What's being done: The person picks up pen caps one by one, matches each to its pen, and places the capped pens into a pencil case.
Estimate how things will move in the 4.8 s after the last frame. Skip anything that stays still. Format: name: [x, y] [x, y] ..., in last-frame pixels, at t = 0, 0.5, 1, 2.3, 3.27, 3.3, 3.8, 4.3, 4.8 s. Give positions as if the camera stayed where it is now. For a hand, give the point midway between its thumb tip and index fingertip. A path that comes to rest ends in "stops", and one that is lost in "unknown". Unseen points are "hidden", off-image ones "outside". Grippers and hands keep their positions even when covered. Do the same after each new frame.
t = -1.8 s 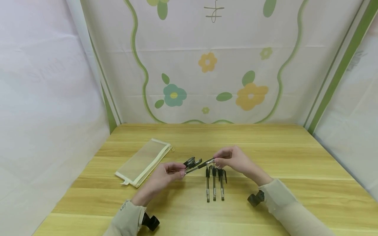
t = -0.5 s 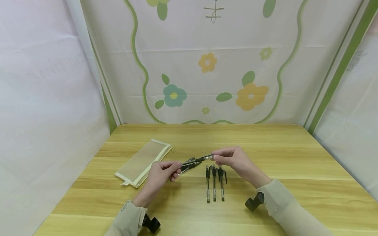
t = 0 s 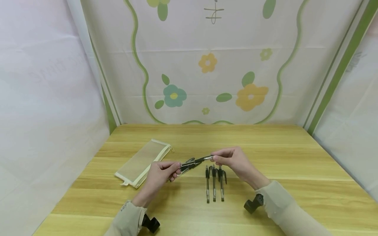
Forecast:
left hand: [180, 167] [181, 167] [181, 169] [181, 169] [181, 169] [181, 170] [182, 170] [189, 177] [185, 181]

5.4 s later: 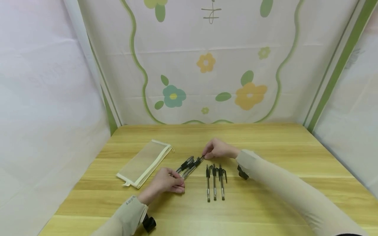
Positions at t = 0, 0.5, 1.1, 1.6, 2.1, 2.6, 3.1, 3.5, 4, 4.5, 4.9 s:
black gel pen: [208, 183] [208, 183] [208, 183] [207, 183] [204, 182] [199, 179] [195, 179] [196, 179] [196, 177] [196, 168] [192, 160]
left hand: [183, 182] [186, 177] [198, 170] [206, 175] [203, 185] [196, 186] [191, 189] [189, 187] [187, 181] [186, 174] [182, 168]
right hand: [204, 158] [207, 154] [216, 151] [221, 154] [221, 156] [221, 157] [219, 163] [220, 165] [222, 162] [222, 162] [217, 161]

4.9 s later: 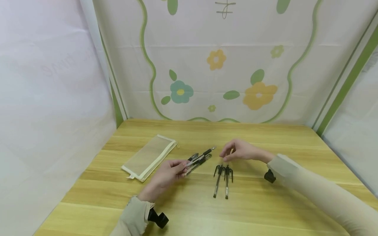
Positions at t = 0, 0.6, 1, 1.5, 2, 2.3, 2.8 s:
clear pen cap with black clip: [217, 170] [216, 169] [213, 166] [213, 166] [211, 166] [212, 159] [229, 151]
right hand: [223, 160] [216, 166] [214, 164] [214, 168] [212, 168] [214, 163] [231, 155]

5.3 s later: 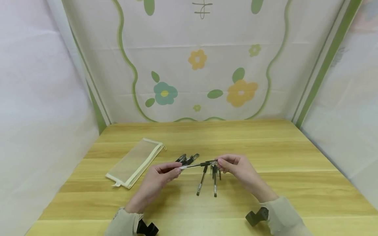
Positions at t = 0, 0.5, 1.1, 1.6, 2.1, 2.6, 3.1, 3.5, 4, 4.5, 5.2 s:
black gel pen: [195, 166] [194, 166] [193, 167] [193, 170] [192, 169] [191, 168] [195, 163] [190, 162] [189, 164] [189, 167] [188, 169]
clear pen cap with black clip: [213, 163] [211, 164] [211, 166] [211, 167] [210, 167] [209, 166] [210, 153] [203, 150] [201, 153] [200, 155] [199, 158]
left hand: [180, 170] [179, 168] [178, 169] [178, 171] [178, 170] [177, 170] [182, 175] [179, 175] [179, 177] stops
right hand: [217, 163] [216, 165] [216, 166] [215, 169] [214, 168] [213, 167] [214, 152] [206, 149] [205, 152] [204, 155] [204, 155]

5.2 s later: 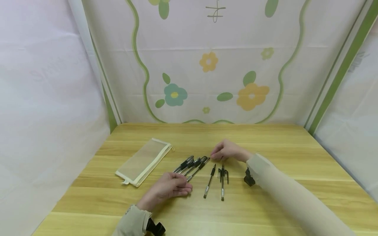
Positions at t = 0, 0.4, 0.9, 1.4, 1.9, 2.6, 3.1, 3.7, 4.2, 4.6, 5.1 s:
black gel pen: [210, 182] [210, 182] [210, 182] [210, 182] [210, 180] [206, 178] [206, 178] [205, 179] [204, 176] [200, 164] [194, 158]
left hand: [187, 182] [187, 176] [200, 178] [207, 183] [210, 182] [203, 186] [201, 186] [202, 187] [201, 182] [196, 174] [188, 169]
right hand: [213, 158] [222, 153] [232, 161] [235, 169] [235, 168] [236, 169] [237, 168] [237, 168] [236, 168] [231, 167] [221, 172]

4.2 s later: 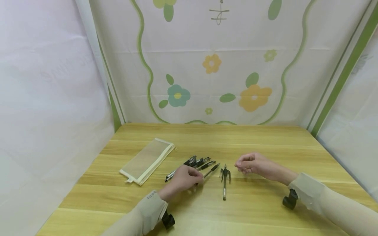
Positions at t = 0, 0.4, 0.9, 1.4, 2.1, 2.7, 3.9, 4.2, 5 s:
black gel pen: [207, 175] [202, 164] [197, 158] [196, 157] [195, 157] [195, 157] [198, 162] [201, 168] [203, 169]
clear pen cap with black clip: [222, 173] [222, 173] [222, 173] [222, 172] [221, 171] [221, 169] [221, 153] [222, 153] [217, 157]
left hand: [204, 181] [198, 173] [191, 169] [190, 168] [190, 168] [189, 168] [191, 174] [193, 178] [194, 179]
right hand: [239, 168] [233, 167] [223, 172] [221, 176] [220, 175] [221, 170] [224, 149] [224, 149] [220, 154]

